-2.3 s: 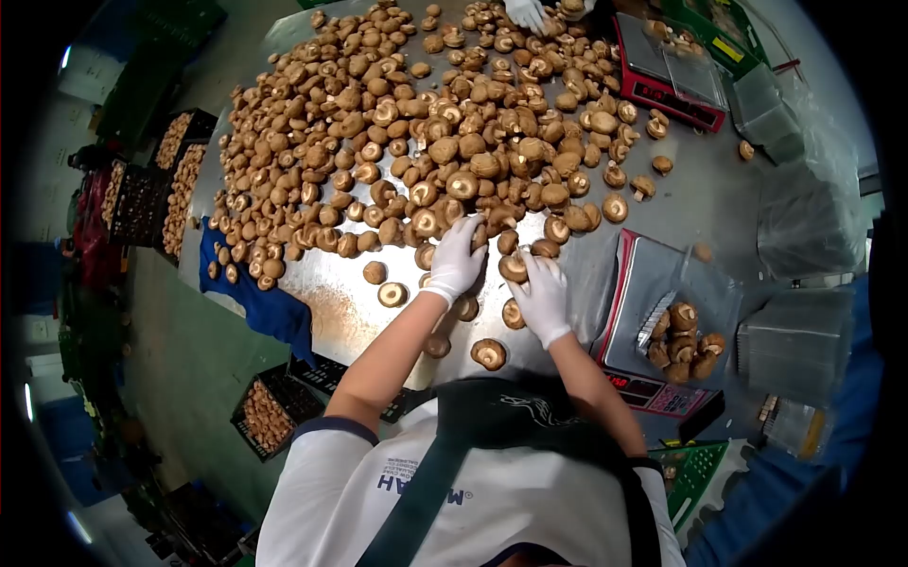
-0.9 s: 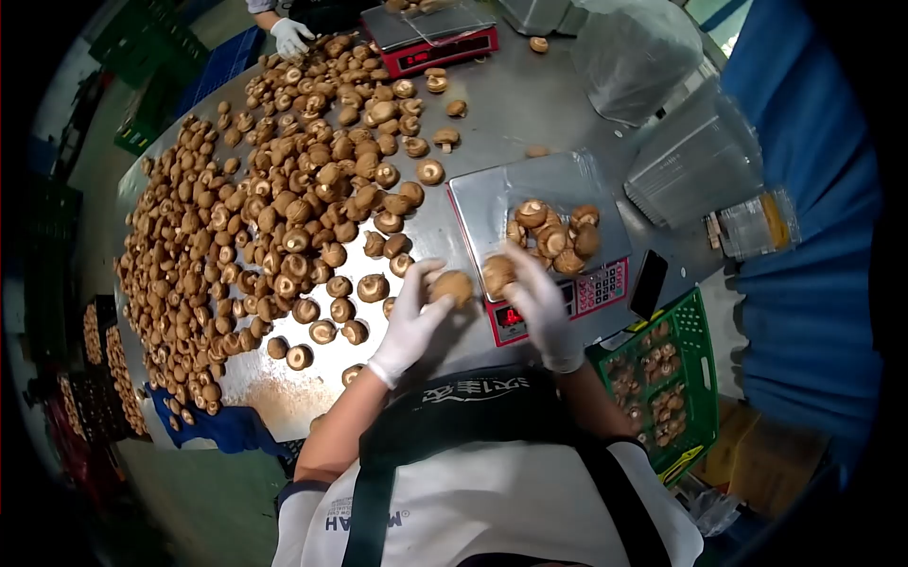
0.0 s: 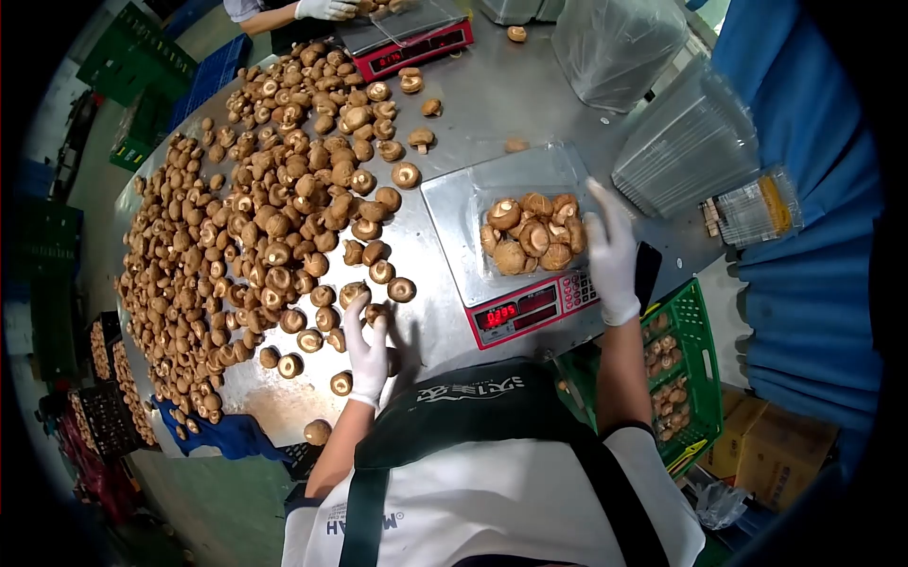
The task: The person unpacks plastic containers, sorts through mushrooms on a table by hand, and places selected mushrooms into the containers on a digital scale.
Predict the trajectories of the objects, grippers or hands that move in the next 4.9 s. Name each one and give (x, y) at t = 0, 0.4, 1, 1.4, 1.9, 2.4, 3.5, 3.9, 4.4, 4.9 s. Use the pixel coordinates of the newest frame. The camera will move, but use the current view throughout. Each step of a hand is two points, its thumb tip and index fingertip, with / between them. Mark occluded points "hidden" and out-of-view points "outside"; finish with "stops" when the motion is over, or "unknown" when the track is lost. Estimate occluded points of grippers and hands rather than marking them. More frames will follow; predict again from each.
clear plastic clamshell container: (531, 230) (531, 230) (518, 234) (534, 233) (529, 244) (522, 241) (669, 334) hidden hidden hidden
round brown shiitake mushroom: (509, 257) (509, 257) (509, 257) (509, 257) (502, 272) (496, 272) hidden hidden hidden hidden
left hand: (380, 320)/(367, 297) (374, 323)/(362, 300) (479, 186)/(457, 170) (481, 227)/(488, 205) (480, 292)/(474, 282) (408, 277)/(412, 264) (576, 362)/(581, 335) (499, 363)/(490, 338) (428, 378)/(416, 361) (378, 365)/(363, 348)
right hand: (590, 218)/(593, 189) (637, 246)/(641, 221) (519, 237)/(533, 194) (623, 236)/(627, 210) (585, 270)/(587, 241) (622, 284)/(622, 264) (678, 347)/(675, 344) (756, 244)/(766, 237) (739, 139)/(736, 132) (630, 233)/(624, 225)

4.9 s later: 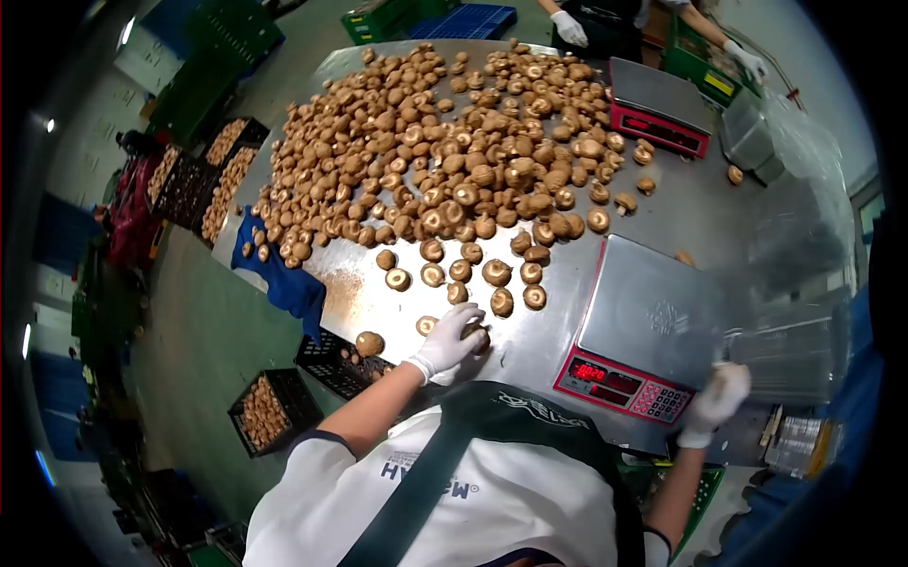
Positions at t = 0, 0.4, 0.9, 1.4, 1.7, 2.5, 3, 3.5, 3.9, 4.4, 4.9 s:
clear plastic clamshell container: (698, 347) (657, 329) stops
brown shiitake mushroom: (369, 343) (374, 343) (411, 306) hidden hidden hidden hidden hidden hidden hidden hidden
handful of shiitake mushrooms: hidden hidden hidden (459, 260) (452, 260) (443, 274) (451, 273) (455, 301) (446, 290) (418, 275) hidden
shiitake mushroom: hidden (496, 274) (496, 274) (481, 253) (488, 259) hidden hidden hidden hidden hidden hidden
shiitake mushroom: hidden hidden hidden hidden hidden (457, 245) (480, 257) hidden hidden hidden hidden
left hand: (479, 334)/(479, 313) (371, 331)/(360, 315) (418, 305)/(415, 285) (461, 271)/(454, 246) (443, 261)/(447, 254) (446, 275)/(450, 266) (444, 265)/(459, 264) (459, 303)/(471, 298) (450, 297)/(453, 284) (422, 281)/(422, 263) (377, 268)/(379, 245)
right hand: (725, 377)/(725, 370) (578, 358)/(588, 329) (478, 310)/(482, 286) (474, 251)/(475, 239) (485, 251)/(484, 248) (455, 255)/(469, 247) (482, 255)/(477, 258) (444, 307)/(461, 300) (448, 256)/(453, 229) (431, 234)/(430, 221) (447, 253)/(448, 247)

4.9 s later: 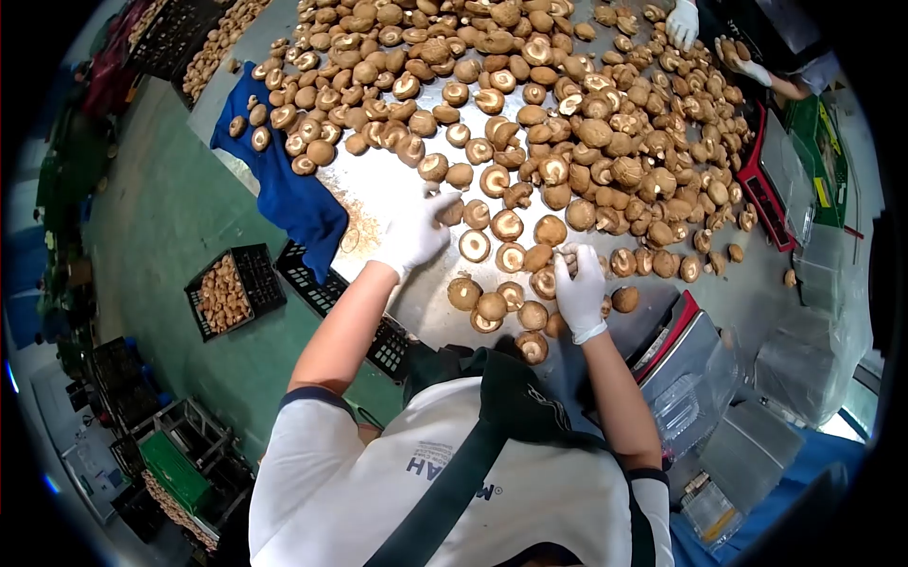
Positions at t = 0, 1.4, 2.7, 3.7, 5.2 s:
handful of shiitake mushrooms: hidden hidden (585, 331) (694, 416) (683, 398)
pair of shiitake mushrooms: hidden hidden (647, 385) (698, 431) (695, 417)
left hand: (443, 227)/(454, 195) (466, 186)/(466, 160) (619, 339)/(624, 341) (698, 438)/(723, 419) (588, 300)/(593, 273)
right hand: (553, 256)/(557, 250) (605, 244)/(604, 228) (679, 407)/(655, 367) (694, 443)/(724, 433) (607, 310)/(626, 279)

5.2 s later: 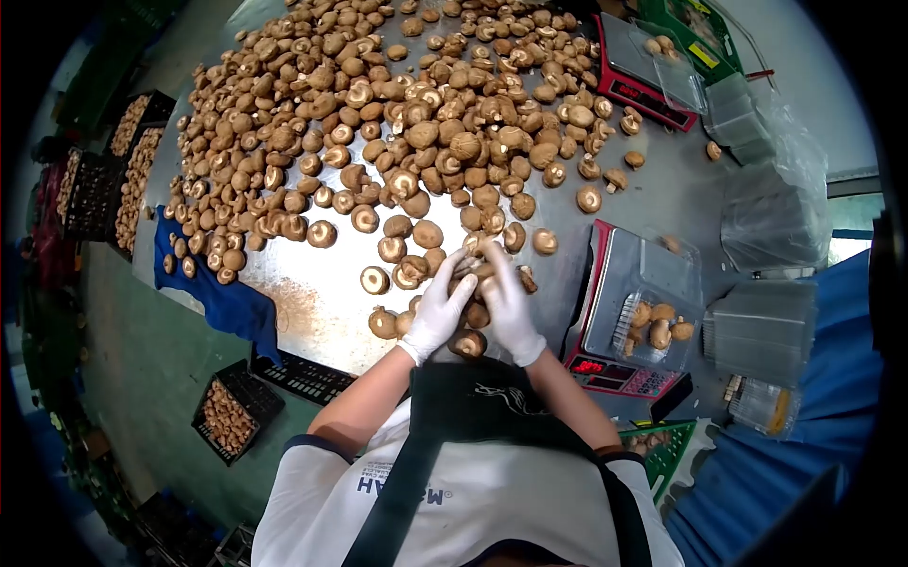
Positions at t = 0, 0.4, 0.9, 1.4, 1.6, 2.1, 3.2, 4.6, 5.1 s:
bunch of shiitake mushrooms: (471, 281) (445, 303) (467, 294) (469, 295) (467, 280) (452, 295) (453, 324) (449, 308) (468, 299)
left hand: (469, 276)/(467, 252) (440, 250)/(467, 251) (466, 251)/(483, 243) (462, 250)/(480, 246) (447, 239)/(470, 239) (444, 271)/(453, 252) (432, 288)/(455, 289) (441, 267)/(465, 263) (445, 259)/(474, 262)
right hand: (488, 276)/(498, 241) (528, 232)/(542, 224) (565, 204)/(574, 187) (562, 196)/(571, 182) (479, 233)/(479, 220) (494, 200)/(482, 199) (469, 209)/(454, 203) (519, 186)/(530, 164) (484, 247)/(478, 229)

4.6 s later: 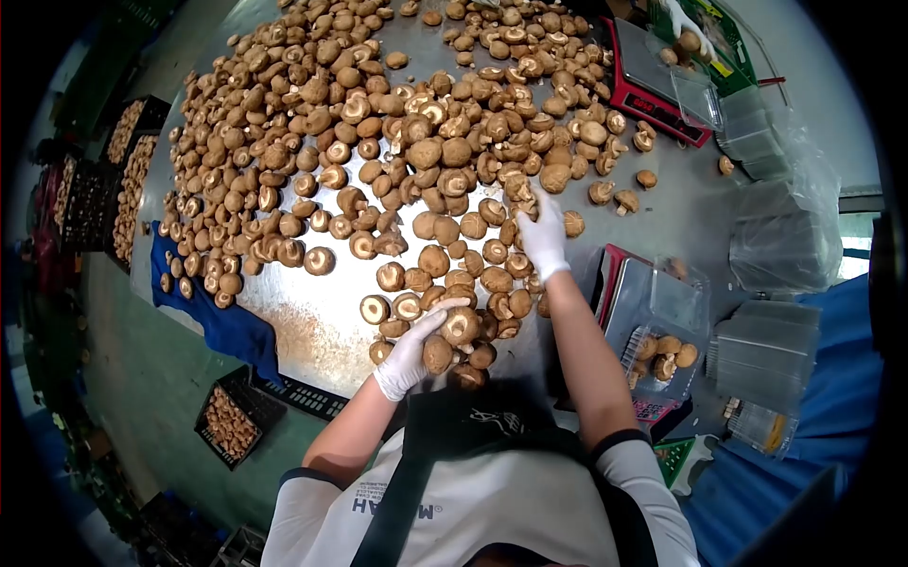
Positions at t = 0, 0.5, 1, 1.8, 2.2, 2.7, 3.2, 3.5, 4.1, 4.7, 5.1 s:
bunch of shiitake mushrooms: (451, 337) (469, 329) (444, 336) (534, 336) (676, 365) (656, 360) stops
left hand: (443, 308)/(468, 301) (448, 299)/(478, 299) (413, 301)/(456, 300) (545, 344)/(548, 328) (662, 396)/(697, 370) (580, 374)/(603, 337) (458, 372)/(459, 340) (451, 369)/(450, 337) (382, 351)/(368, 322) (452, 343)/(445, 321) (413, 333)/(429, 333)
right hand: (526, 212)/(538, 188) (489, 288)/(482, 268) (464, 233)/(458, 211) (550, 365)/(567, 330) (679, 397)/(705, 375) (696, 413)/(713, 397) (673, 402)/(686, 381) (680, 397)/(683, 380) (657, 391)/(678, 364) (483, 340)/(479, 316) (479, 344)/(488, 317)

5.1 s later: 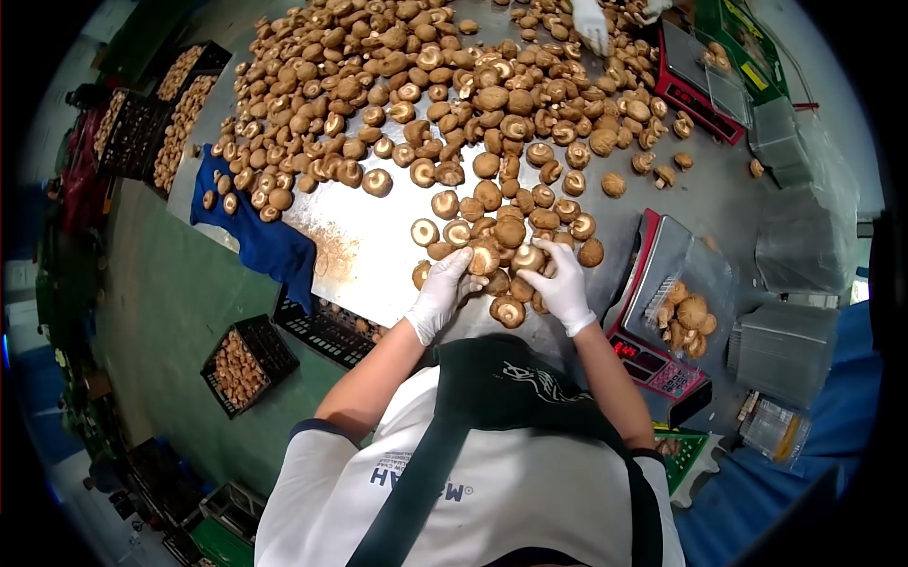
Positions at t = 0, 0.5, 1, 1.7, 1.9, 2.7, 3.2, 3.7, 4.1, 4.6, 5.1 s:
shiitake mushroom: (482, 258) (508, 268) (500, 285) (431, 244) (421, 247) hidden hidden hidden hidden hidden hidden
shiitake mushroom: (528, 259) (546, 273) (522, 297) hidden hidden hidden hidden hidden hidden hidden hidden
cluster of shiitake mushrooms: hidden hidden hidden (479, 282) (479, 282) (479, 282) (478, 288) (438, 306) (401, 328) (392, 345) (392, 345)
left hand: (465, 249)/(480, 252) (492, 264)/(504, 260) (511, 291)/(509, 271) (421, 220)/(415, 208) (395, 217)/(400, 211) (390, 253)/(382, 234) (434, 271)/(423, 252) (407, 301)/(392, 288) (375, 329)/(365, 325) (348, 315)/(325, 314) (406, 281)/(355, 242)
right hand: (526, 271)/(537, 246) (570, 254)/(547, 270) (532, 285)/(529, 296) (514, 251)/(520, 224) (490, 246)/(490, 223) (556, 264)/(570, 237) (503, 335)/(532, 270) (461, 341)/(468, 273) (418, 359)/(396, 305) (554, 244)/(577, 213) (514, 249)/(549, 200)

